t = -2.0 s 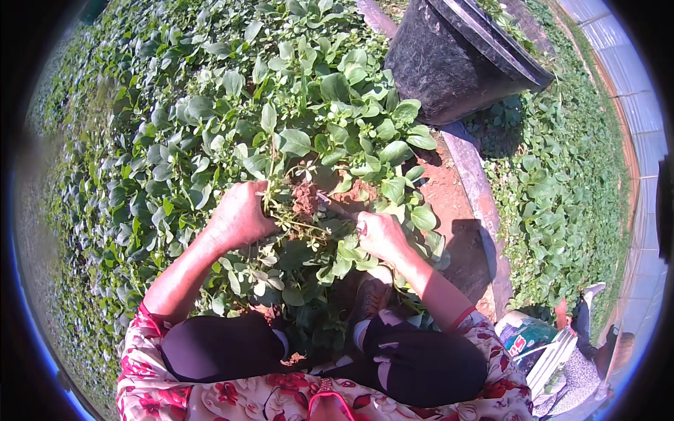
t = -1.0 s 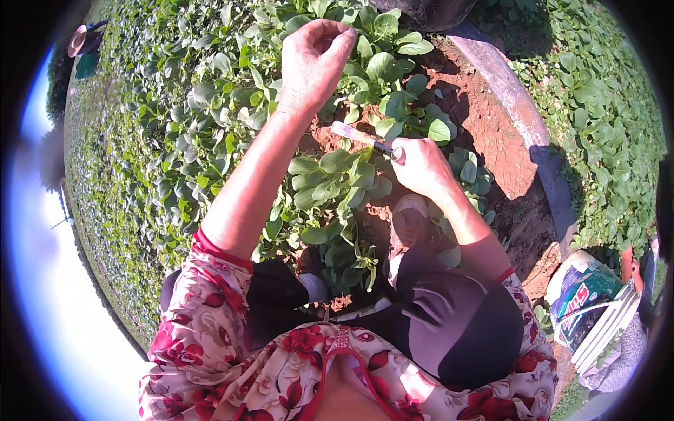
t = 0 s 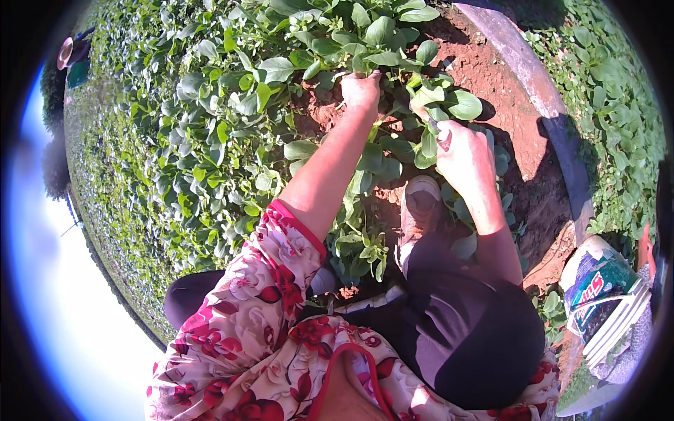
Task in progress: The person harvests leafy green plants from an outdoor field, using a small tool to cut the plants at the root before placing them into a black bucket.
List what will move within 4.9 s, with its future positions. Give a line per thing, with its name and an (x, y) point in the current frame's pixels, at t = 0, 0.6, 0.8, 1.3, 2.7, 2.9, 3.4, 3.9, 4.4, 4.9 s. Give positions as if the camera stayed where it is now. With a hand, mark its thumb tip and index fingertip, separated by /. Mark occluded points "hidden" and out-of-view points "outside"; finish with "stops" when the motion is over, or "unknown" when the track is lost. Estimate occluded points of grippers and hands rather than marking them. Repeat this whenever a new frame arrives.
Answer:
small metal weeding knife: (430, 122) (412, 113) (404, 135) (424, 122) (437, 78) (400, 90) (432, 86) (429, 84) (400, 78) (418, 85)
long-stemmed leafy sprigs: hidden hidden hidden (354, 89) (335, 14) (429, 23) (370, 50) hidden hidden hidden
left hand: (382, 76)/(376, 75) (386, 85)/(378, 83) (376, 81)/(373, 79) (397, 80)/(385, 80) (356, 17)/(353, 1) (415, 23)/(413, 16) (373, 70)/(372, 68) (374, 54)/(366, 50) (373, 73)/(364, 66) (361, 53)/(360, 48)
right hand: (442, 139)/(444, 140) (415, 122)/(415, 120) (414, 141)/(410, 129) (436, 145)/(434, 137) (455, 100)/(454, 92) (419, 116)/(417, 106) (447, 106)/(447, 101) (430, 91)/(429, 86) (402, 89)/(406, 83) (425, 96)/(421, 88)

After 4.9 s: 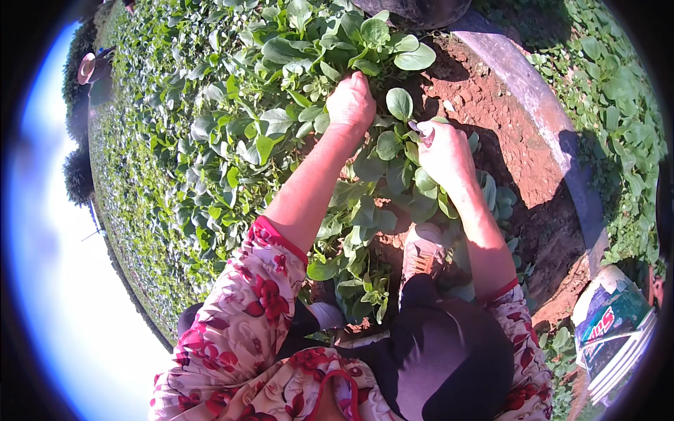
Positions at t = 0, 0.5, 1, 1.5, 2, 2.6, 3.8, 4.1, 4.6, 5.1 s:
small metal weeding knife: (417, 127) (396, 108) (401, 103) (408, 141) (418, 140) (424, 148) (414, 134) (395, 129) (405, 131) (392, 109)
long-stemmed leafy sprigs: hidden hidden hidden hidden (361, 79) (386, 88) hidden hidden hidden hidden
left hand: (362, 93)/(361, 88) (353, 86)/(351, 87) (356, 79)/(351, 83) (377, 85)/(365, 84) (379, 87)/(372, 82) (401, 112)/(381, 101) unknown
right hand: (425, 139)/(421, 131) (399, 118)/(397, 114) (402, 113)/(399, 110) (411, 149)/(405, 126) (424, 155)/(423, 139) (424, 156)/(425, 139) (432, 154)/(426, 138) (423, 169)/(417, 149) (412, 139)/(409, 132) (421, 155)/(422, 132)

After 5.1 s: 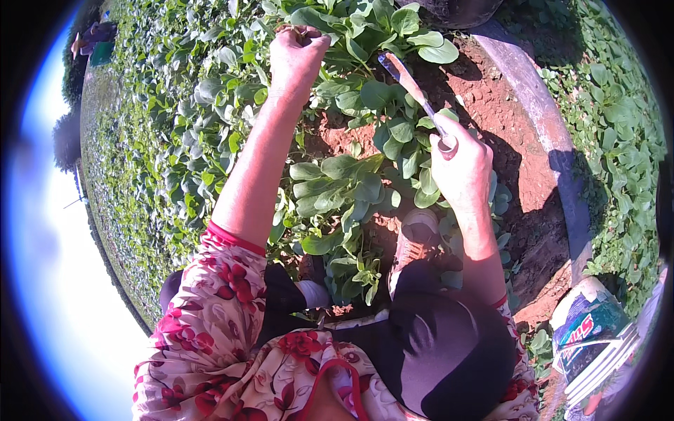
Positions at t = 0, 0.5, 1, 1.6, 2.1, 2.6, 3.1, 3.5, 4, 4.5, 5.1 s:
small metal weeding knife: (415, 93) (418, 132) (418, 132) (429, 121) (417, 134) (426, 120) (424, 122) (389, 115) (393, 102) (394, 113) (382, 179)
small handful of green sprigs: (301, 35) (365, 107) hidden hidden (367, 73) hidden hidden hidden hidden hidden (280, 100)
left hand: (326, 37)/(319, 39) (380, 115)/(379, 107) (383, 90)/(379, 96) (392, 93)/(384, 87) (381, 81)/(384, 78) (374, 82)/(376, 79) (376, 88)/(369, 85) (369, 94)/(363, 91) (371, 95)/(365, 94) (355, 110)/(355, 109) (269, 93)/(278, 85)
right hand: (435, 139)/(439, 118) (439, 175)/(437, 155) (440, 158)/(437, 143) (450, 146)/(452, 130) (447, 166)/(446, 150) (450, 153)/(452, 136) (447, 156)/(449, 140) (412, 137)/(412, 124) (400, 107)/(406, 103) (401, 120)/(404, 118) (491, 260)/(495, 183)

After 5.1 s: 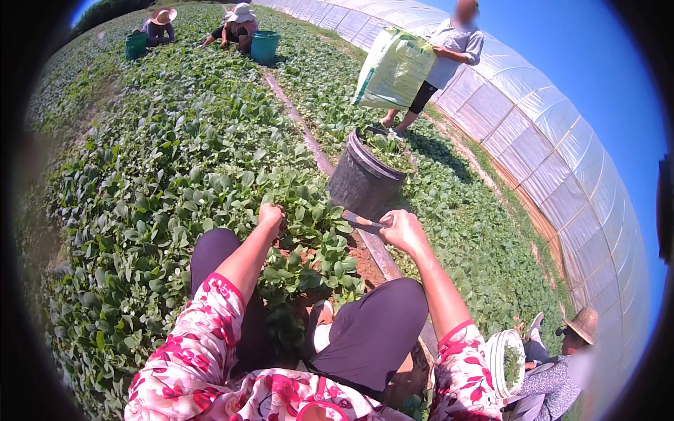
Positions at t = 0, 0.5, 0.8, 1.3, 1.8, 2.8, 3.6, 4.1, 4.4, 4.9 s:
small metal weeding knife: (363, 222) (348, 231) (329, 233) (312, 239) (331, 266) (341, 219) (332, 233) (312, 239) (322, 234) (311, 242)
small handful of green sprigs: (280, 215) (278, 198) (321, 222) (326, 250) (309, 245) (404, 79) hidden hidden hidden hidden
left hand: (279, 208)/(284, 208) (276, 191)/(282, 199) (326, 229)/(332, 235) (330, 266)/(324, 259) (307, 260)/(308, 258) (417, 84)/(414, 79) (292, 229)/(291, 228) (294, 244)/(295, 244) (287, 241)/(290, 234) (287, 254)/(282, 251)
right hand: (387, 229)/(383, 222) (379, 237)/(379, 229) (335, 235)/(339, 232) (325, 245)/(328, 245) (320, 250)/(322, 250) (343, 233)/(348, 231) (343, 244)/(344, 240) (321, 242)/(318, 237) (329, 244)/(331, 241) (317, 249)/(321, 247)

